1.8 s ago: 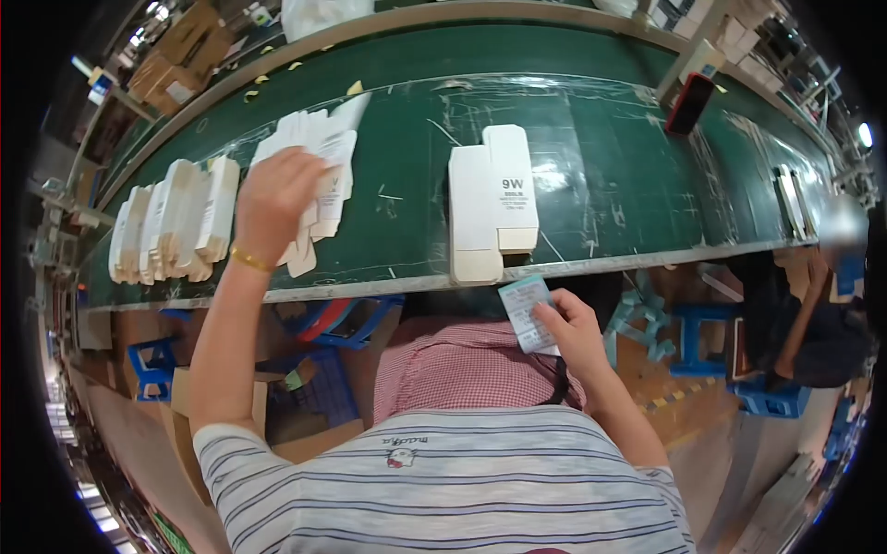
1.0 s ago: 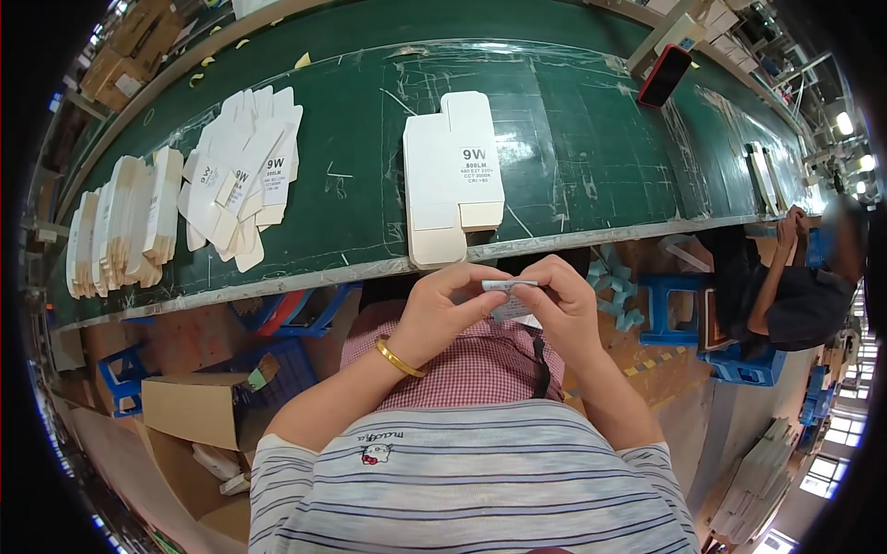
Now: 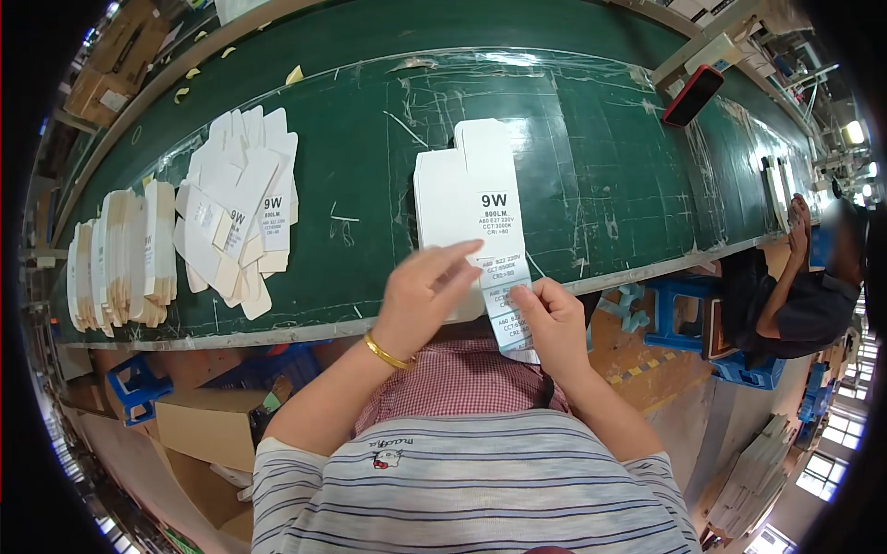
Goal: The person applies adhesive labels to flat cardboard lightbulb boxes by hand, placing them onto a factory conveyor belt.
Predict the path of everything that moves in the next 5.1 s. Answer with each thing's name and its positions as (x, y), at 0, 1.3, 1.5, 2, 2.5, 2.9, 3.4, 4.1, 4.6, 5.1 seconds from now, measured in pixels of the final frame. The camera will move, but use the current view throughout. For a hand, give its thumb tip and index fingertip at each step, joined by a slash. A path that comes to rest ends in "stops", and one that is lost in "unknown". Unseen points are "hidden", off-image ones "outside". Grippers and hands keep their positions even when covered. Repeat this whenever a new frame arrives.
strip of labels on blue backing: (507, 305) (503, 270) (503, 269) (506, 276) (525, 343) (535, 353) (520, 344) (536, 358) (517, 335) (509, 304)
flat white 9W bulb box: (468, 215) (468, 215) (468, 215) (468, 215) (465, 215) (417, 188) (213, 200) stops
left hand: (469, 277)/(471, 253) (451, 259)/(478, 228) (457, 254)/(483, 223) (465, 243)/(492, 219) (478, 264)/(496, 247) (423, 248)/(438, 233) (460, 352)/(462, 319) (526, 364)/(526, 342) (495, 330)/(496, 322) (451, 272)/(453, 238)
right hand: (515, 289)/(517, 305) (512, 244)/(503, 262) (512, 246)/(501, 262) (506, 266)/(503, 274) (532, 340)/(529, 340) (545, 350)/(539, 354) (530, 342)/(525, 344) (544, 343)/(544, 343) (525, 332)/(519, 320) (520, 289)/(519, 298)

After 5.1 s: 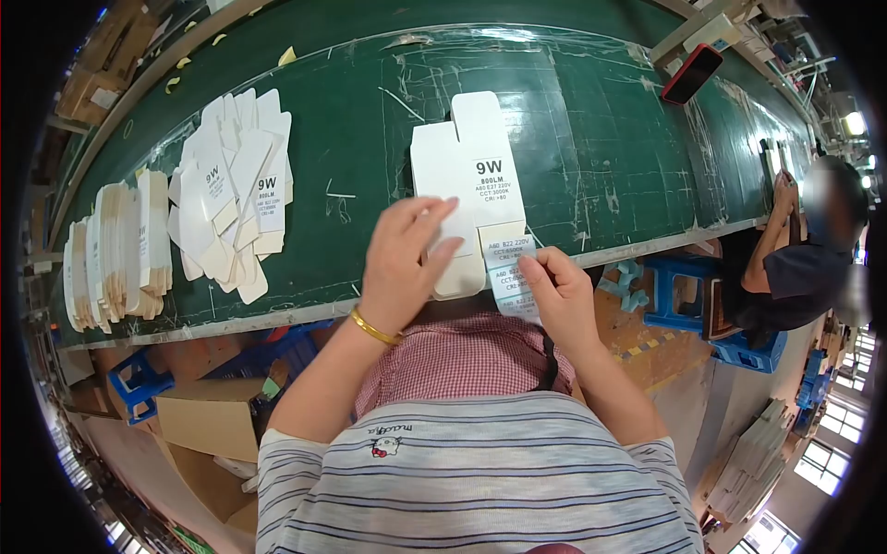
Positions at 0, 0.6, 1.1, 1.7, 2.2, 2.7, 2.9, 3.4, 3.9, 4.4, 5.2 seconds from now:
strip of labels on blue backing: (511, 277) (508, 242) (508, 235) (508, 235) (507, 235) (514, 257) (515, 264) (527, 323) (519, 331) (525, 326) (557, 344)
flat white 9W bulb box: (467, 187) (467, 187) (467, 187) (467, 187) (467, 187) (467, 187) (467, 187) (462, 184) (392, 130) (196, 198) (196, 198)
left hand: (451, 244)/(452, 210) (453, 227)/(468, 201) (447, 225)/(476, 196) (451, 223)/(476, 194) (461, 212)/(491, 187) (469, 204)/(498, 189) (473, 206)/(502, 191) (485, 233)/(503, 213) (376, 224)/(386, 202) (482, 335)/(472, 278) (530, 355)/(538, 307)
right hand: (522, 261)/(521, 271) (514, 209)/(509, 232) (515, 204)/(509, 225) (513, 205)/(509, 222) (515, 206)/(513, 232) (521, 279)/(517, 276) (535, 314)/(529, 308) (552, 354)/(547, 350) (539, 355)/(535, 350) (547, 355)/(544, 346) (562, 343)/(563, 331)

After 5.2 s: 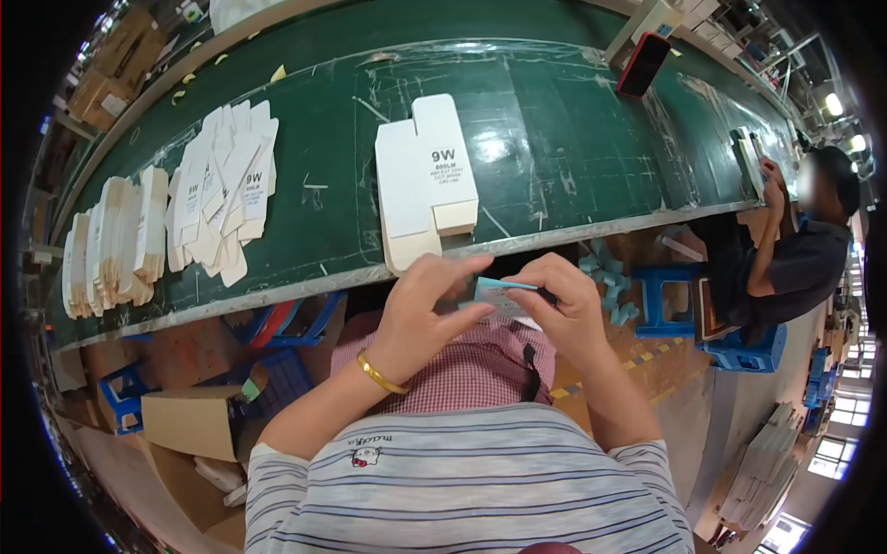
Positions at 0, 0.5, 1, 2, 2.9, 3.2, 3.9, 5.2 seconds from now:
strip of labels on blue backing: (504, 298) (489, 281) (463, 263) (466, 226) (454, 215) (454, 214) (453, 214) (471, 182)
left hand: (480, 313)/(481, 259) (477, 290)/(473, 280) (455, 240)/(457, 227) (399, 206)/(405, 191) (406, 198)/(425, 172) (406, 198)/(425, 172) (408, 197)/(428, 170) (401, 201)/(418, 176)
right hand: (511, 299)/(509, 283) (496, 285)/(495, 273) (473, 250)/(471, 247) (476, 201)/(469, 213) (467, 189)/(461, 200) (466, 189)/(459, 200) (467, 188)/(457, 202) (469, 150)/(463, 158)

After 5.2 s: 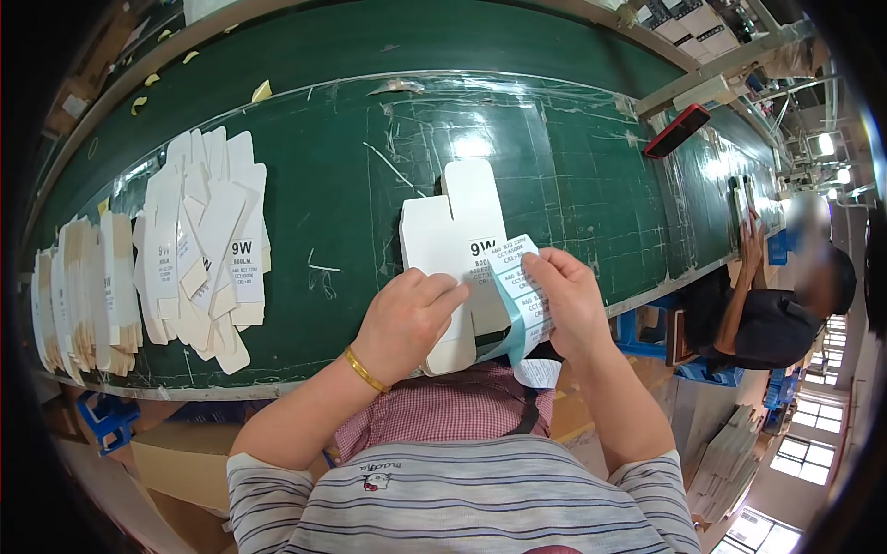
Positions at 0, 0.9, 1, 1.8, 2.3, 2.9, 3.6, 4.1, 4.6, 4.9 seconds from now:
strip of labels on blue backing: (524, 302) (496, 326) (497, 326) (495, 326) (495, 327) (501, 352) (527, 395) (530, 394) (530, 421) (527, 406)
flat white 9W bulb box: (455, 259) (455, 259) (455, 259) (455, 259) (455, 259) (455, 259) (446, 245) (172, 246) stops
left hand: (442, 310)/(464, 288) (442, 309)/(466, 281) (442, 308)/(466, 281) (444, 307)/(469, 281) (450, 303)/(475, 276) (456, 294)/(483, 273) (470, 319)/(480, 309) (274, 380)/(269, 361) (518, 421)/(519, 397) (512, 408)/(510, 396)
right hand: (524, 262)/(516, 270) (506, 284)/(495, 290) (506, 284)/(495, 290) (505, 283)/(492, 291) (504, 284)/(492, 292) (506, 334)/(507, 343) (534, 378)/(529, 380) (539, 373)/(533, 380) (539, 412)/(534, 406) (531, 401)/(529, 400)

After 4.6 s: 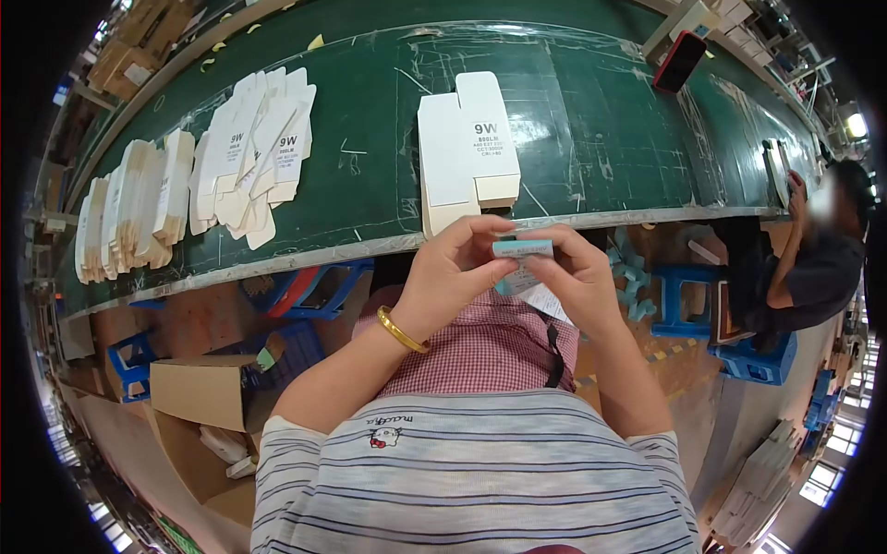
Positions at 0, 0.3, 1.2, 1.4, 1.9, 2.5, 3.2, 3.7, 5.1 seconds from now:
strip of labels on blue backing: (524, 266) (522, 254) (514, 203) (506, 193) (498, 184) (496, 182) (500, 187) (529, 268) (526, 254)
left hand: (510, 264)/(510, 236) (506, 256)/(506, 245) (438, 196)/(436, 165) (447, 177)/(453, 151) (450, 170)/(475, 144) (452, 169)/(475, 141) (458, 161)/(483, 140) (454, 172)/(476, 156) (505, 251)/(508, 227)
right hand: (533, 253)/(525, 242) (525, 244)/(524, 246) (520, 179)/(511, 188) (513, 165)/(502, 174) (508, 164)/(496, 174) (508, 161)/(495, 172) (506, 168)/(497, 176) (531, 261)/(531, 270) (531, 238)/(528, 228)

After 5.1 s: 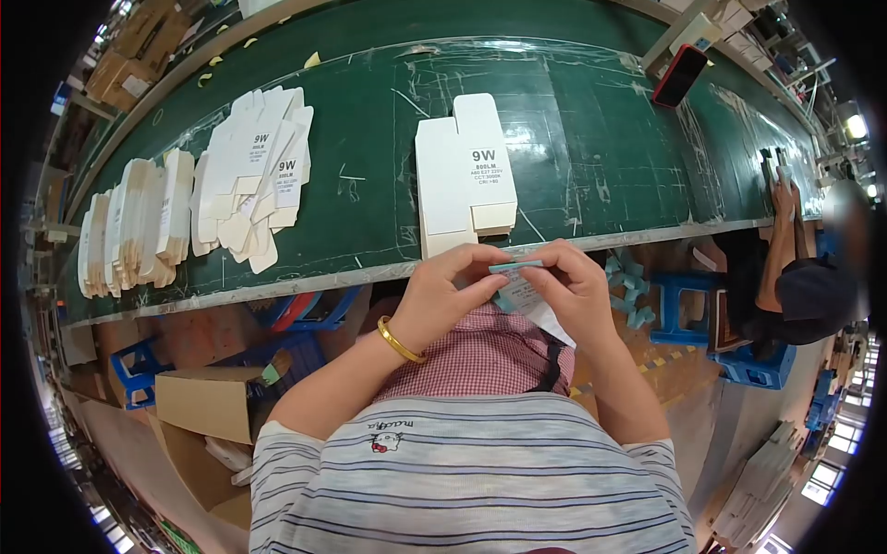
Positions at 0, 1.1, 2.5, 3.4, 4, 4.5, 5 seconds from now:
strip of labels on blue backing: (521, 288) (493, 214) (491, 212) (520, 277) (529, 296) (505, 291) (525, 303)
flat white 9W bulb box: (464, 175) (464, 175) (464, 175) (464, 175) (459, 168) (229, 170) (229, 170)
left hand: (500, 286)/(504, 261) (441, 205)/(462, 180) (453, 192)/(478, 167) (453, 206)/(477, 186) (469, 204)/(474, 196) (400, 270)/(401, 235) (516, 304)/(516, 280)
right hand: (525, 274)/(523, 263) (502, 193)/(491, 207) (500, 194)/(493, 207) (524, 281)/(521, 286) (529, 293)/(524, 296) (508, 292)/(512, 296) (534, 284)/(530, 277)

